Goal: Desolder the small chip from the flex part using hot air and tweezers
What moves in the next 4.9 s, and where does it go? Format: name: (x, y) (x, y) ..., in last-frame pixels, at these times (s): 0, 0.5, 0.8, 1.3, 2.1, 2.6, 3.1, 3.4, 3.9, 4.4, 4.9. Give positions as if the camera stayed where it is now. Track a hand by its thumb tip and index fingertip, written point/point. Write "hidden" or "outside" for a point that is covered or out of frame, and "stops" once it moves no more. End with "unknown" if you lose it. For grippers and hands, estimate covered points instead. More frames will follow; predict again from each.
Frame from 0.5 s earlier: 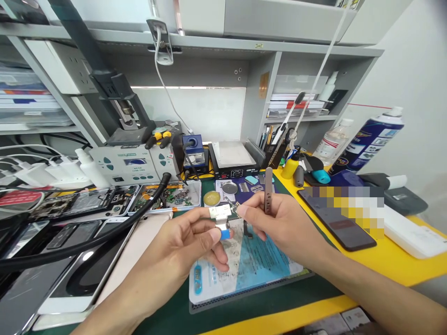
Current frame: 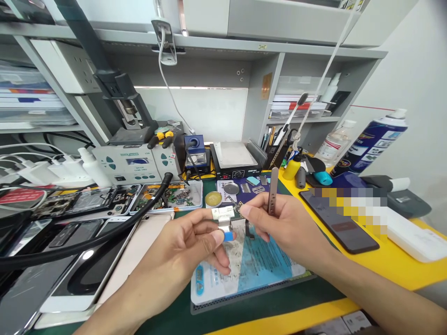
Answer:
flex part with metal plate and blue tab: (224, 215) (223, 214) (222, 214) (218, 216) (214, 214) (222, 211) (225, 209) (225, 207) (224, 209) (224, 208) (225, 211)
left hand: (230, 230)/(228, 231) (230, 229)/(228, 230) (227, 226)/(227, 225) (207, 218)/(220, 210) (202, 217)/(211, 218) (216, 225)/(216, 200) (221, 225)/(212, 197) (220, 227)/(215, 201) (219, 228)/(216, 202) (218, 225)/(215, 199) (217, 225)/(218, 203)
right hand: (239, 210)/(251, 223) (239, 206)/(250, 220) (243, 202)/(254, 220) (247, 203)/(242, 217) (241, 209)/(241, 223) (235, 219)/(245, 223) (238, 217)/(249, 223) (239, 214)/(251, 222) (238, 219)/(252, 223) (238, 217)/(252, 222) (246, 206)/(247, 216)

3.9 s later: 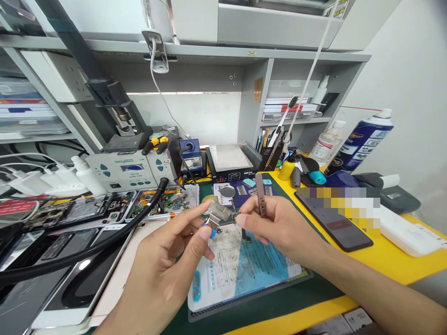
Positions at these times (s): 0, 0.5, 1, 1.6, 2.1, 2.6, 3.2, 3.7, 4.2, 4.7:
flex part with metal plate and blue tab: (219, 213) (218, 212) (219, 216) (224, 219) (224, 222) (231, 226) (231, 228) (234, 228) (218, 221) (213, 257)
metal tweezers: (261, 201) (261, 202) (265, 198) (268, 202) (269, 202) (282, 196) (275, 200) (267, 189) (256, 199) (268, 185)
left hand: (213, 233)/(210, 206) (213, 230)/(210, 204) (212, 230)/(212, 207) (209, 235)/(221, 209) (207, 238)/(216, 221) (204, 242)/(219, 233) (202, 246)/(219, 236) (205, 242)/(221, 237) (207, 233)/(216, 225) (200, 275)/(204, 269)
right hand: (232, 223)/(246, 226) (232, 221)/(246, 225) (239, 210)/(241, 219) (240, 216)/(244, 222) (240, 216)/(241, 220) (254, 210)/(252, 213) (249, 219)/(259, 232) (249, 200)/(266, 217) (233, 221)/(247, 226) (246, 191)/(248, 207)

